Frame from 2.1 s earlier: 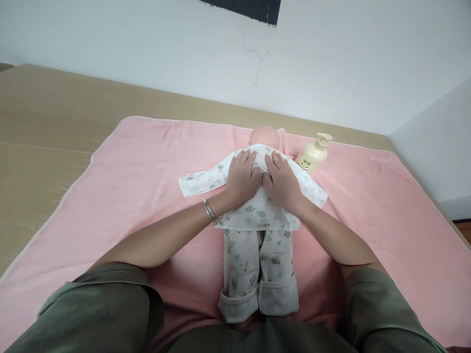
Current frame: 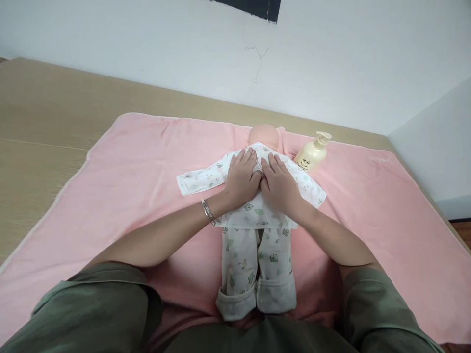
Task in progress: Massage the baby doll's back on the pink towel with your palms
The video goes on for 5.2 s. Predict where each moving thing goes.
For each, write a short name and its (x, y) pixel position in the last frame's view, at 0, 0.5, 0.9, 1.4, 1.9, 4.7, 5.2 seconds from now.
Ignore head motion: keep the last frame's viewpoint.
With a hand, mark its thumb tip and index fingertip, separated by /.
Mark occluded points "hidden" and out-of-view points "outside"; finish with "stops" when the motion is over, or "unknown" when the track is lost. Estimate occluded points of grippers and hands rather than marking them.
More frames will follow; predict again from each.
left hand: (256, 171)/(257, 154) (255, 172)/(257, 157) (255, 175)/(260, 160) (253, 170)/(256, 156) (263, 141)/(274, 133) unknown
right hand: (263, 176)/(261, 159) (267, 170)/(263, 154) (267, 171)/(262, 152) (266, 168)/(263, 151) (313, 142)/(309, 124) unknown

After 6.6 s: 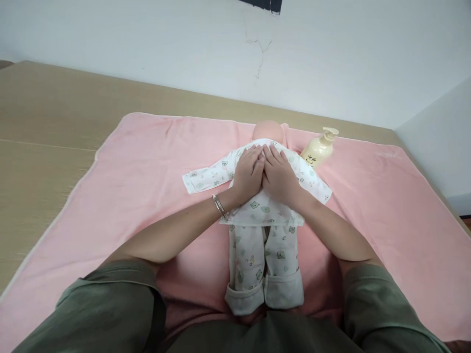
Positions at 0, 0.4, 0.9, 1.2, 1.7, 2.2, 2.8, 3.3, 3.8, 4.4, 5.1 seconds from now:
left hand: (260, 159)/(266, 148) (256, 155)/(261, 149) (256, 159)/(261, 152) (259, 162)/(263, 152) (258, 161)/(260, 152) (260, 163)/(260, 151) (262, 166)/(263, 154) (266, 168)/(262, 157) (263, 164)/(260, 148) (263, 163)/(262, 150) (258, 164)/(261, 154)
right hand: (263, 169)/(258, 152) (261, 175)/(263, 155) (262, 174)/(265, 155) (264, 167)/(263, 150) (265, 165)/(272, 150) (267, 161)/(272, 146) (270, 162)/(280, 150) (271, 161)/(275, 150) (269, 165)/(271, 153) (269, 161)/(271, 148) (266, 164)/(264, 150)

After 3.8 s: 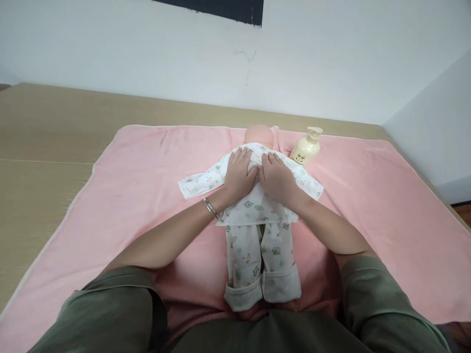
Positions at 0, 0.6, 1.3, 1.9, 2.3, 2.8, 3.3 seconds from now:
left hand: (255, 166)/(251, 151) (254, 165)/(254, 153) (250, 166)/(253, 157) (251, 166)/(253, 155) (260, 148)/(268, 153) (289, 117)/(303, 123) (266, 134)/(290, 143)
right hand: (261, 167)/(262, 155) (260, 162)/(262, 150) (258, 165)/(255, 153) (257, 166)/(254, 152) (285, 162)/(281, 154) (309, 142)/(308, 125) (297, 140)/(304, 124)

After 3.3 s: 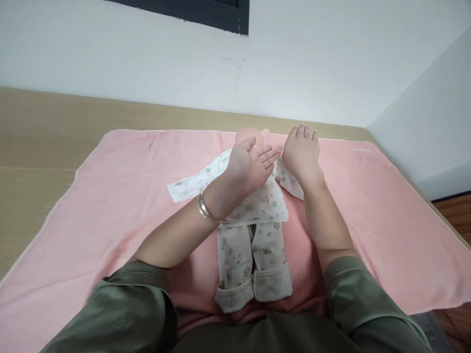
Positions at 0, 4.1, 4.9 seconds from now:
left hand: (253, 136)/(277, 144) (261, 174)/(272, 155) (237, 164)/(243, 156)
right hand: (284, 142)/(291, 127) (253, 164)/(253, 123) (243, 174)/(240, 160)

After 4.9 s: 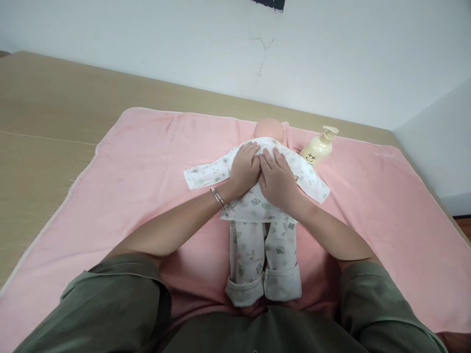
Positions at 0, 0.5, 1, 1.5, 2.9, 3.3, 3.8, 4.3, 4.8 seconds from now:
left hand: (255, 156)/(261, 148) (254, 156)/(261, 147) (259, 156)/(263, 148) (265, 161)/(266, 150) (261, 159)/(261, 147) (264, 162)/(262, 149) (263, 161)/(261, 150) (264, 165)/(266, 156) (266, 164)/(266, 156)
right hand: (262, 168)/(259, 153) (263, 171)/(260, 154) (268, 163)/(270, 147) (271, 158)/(268, 146) (268, 167)/(269, 151) (270, 158)/(271, 145) (270, 165)/(273, 151) (272, 160)/(273, 147) (273, 158)/(275, 147)

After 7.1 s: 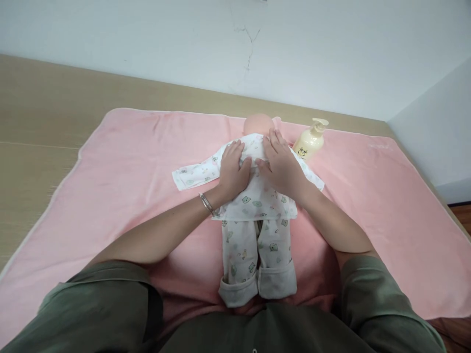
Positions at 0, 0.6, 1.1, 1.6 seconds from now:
right hand: (258, 159)/(260, 138) (256, 158)/(254, 143) (258, 159)/(255, 140) (271, 153)/(263, 142)

